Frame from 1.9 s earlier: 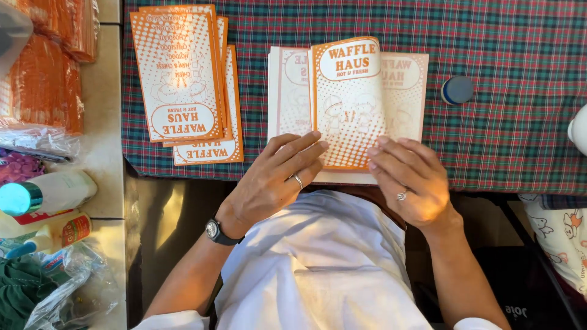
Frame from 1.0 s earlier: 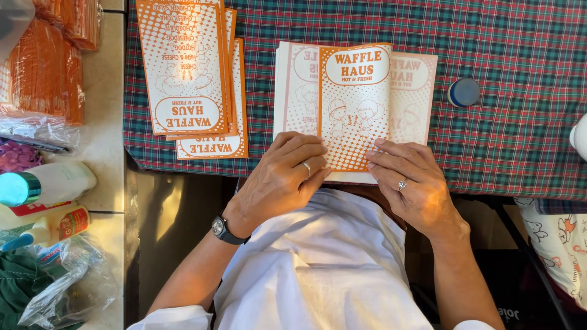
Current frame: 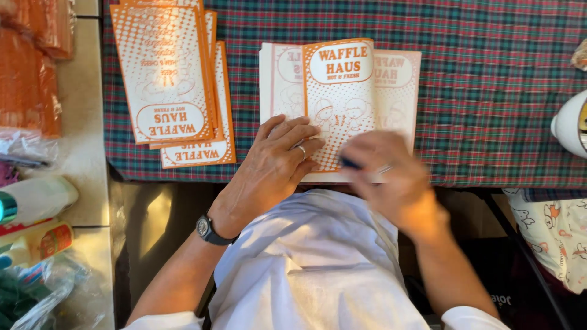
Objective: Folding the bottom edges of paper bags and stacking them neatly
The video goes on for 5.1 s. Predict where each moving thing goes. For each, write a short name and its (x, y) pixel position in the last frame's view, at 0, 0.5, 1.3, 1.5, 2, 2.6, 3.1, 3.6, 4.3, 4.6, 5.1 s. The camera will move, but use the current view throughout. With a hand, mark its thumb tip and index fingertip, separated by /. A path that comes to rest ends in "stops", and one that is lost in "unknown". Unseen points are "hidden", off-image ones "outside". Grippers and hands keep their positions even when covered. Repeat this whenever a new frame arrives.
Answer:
folded orange and white Waffle Haus paper bag: (340, 105) (339, 107) (339, 115) (337, 114) (338, 114) (337, 112) (338, 112) (339, 112) (337, 115) (338, 133) (176, 85)
small round dark blue jar: (353, 162) (357, 170) (377, 117) (377, 65) (371, 96) (379, 164) (361, 166) (369, 101) (394, 165) (470, 133) (471, 134)
left hand: (314, 160)/(323, 144) (321, 165)/(322, 147) (314, 167)/(331, 159) (314, 166)/(325, 160) (314, 165)/(332, 158) (315, 166)/(322, 135) (317, 169)/(321, 140) (316, 167)/(324, 136) (312, 171)/(325, 147) (316, 228)/(327, 177) (118, 33)/outside
right hand: (342, 170)/(346, 152) (343, 176)/(351, 160) (358, 125)/(367, 108) (353, 71)/(367, 51) (353, 103)/(360, 85) (364, 171)/(370, 153) (350, 168)/(354, 155) (350, 107)/(362, 94) (380, 166)/(389, 152) (458, 130)/(466, 126) (457, 127)/(470, 122)

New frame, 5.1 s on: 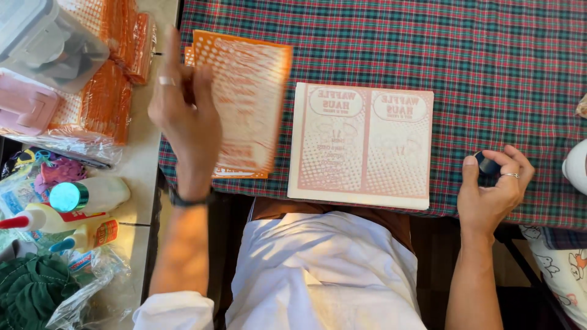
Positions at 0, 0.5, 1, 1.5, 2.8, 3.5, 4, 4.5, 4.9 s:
folded orange and white Waffle Haus paper bag: (238, 105) (226, 103) stops
left hand: (204, 64)/(167, 37) (369, 120)/(413, 125) (352, 117)/(426, 156) (345, 162)/(377, 148) (321, 203)/(308, 154) (319, 200)/(306, 148) (320, 198)/(306, 163) (328, 196)/(311, 172) (327, 197)/(309, 159)
right hand: (472, 158)/(485, 154) (412, 148)/(443, 111) (379, 168)/(408, 117) (400, 168)/(441, 125) (399, 147)/(422, 114) (395, 129)/(420, 83) (409, 208)/(429, 191) (410, 204)/(429, 196) (405, 206)/(425, 196)

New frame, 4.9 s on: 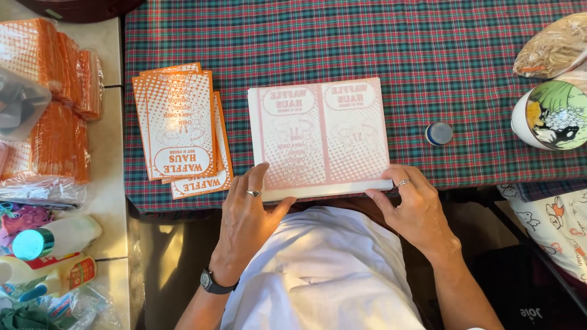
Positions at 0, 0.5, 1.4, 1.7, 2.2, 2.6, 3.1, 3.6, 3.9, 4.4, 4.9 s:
left hand: (292, 196)/(265, 163) (297, 200)/(261, 142) (298, 199)/(263, 144) (297, 200)/(262, 145) (284, 201)/(261, 164) (285, 200)/(264, 180) (284, 199)/(267, 185) (284, 197)/(267, 185) (284, 195)/(268, 184) (286, 197)/(268, 189) (287, 195)/(268, 190)
right hand: (367, 191)/(383, 178) (364, 140)/(385, 117) (351, 102)/(363, 75) (352, 101)/(365, 76) (370, 198)/(385, 168) (373, 188)/(383, 175) (374, 189)/(382, 174) (374, 189)/(382, 174) (374, 189)/(382, 175) (377, 189)/(382, 174) (377, 184)/(380, 174)

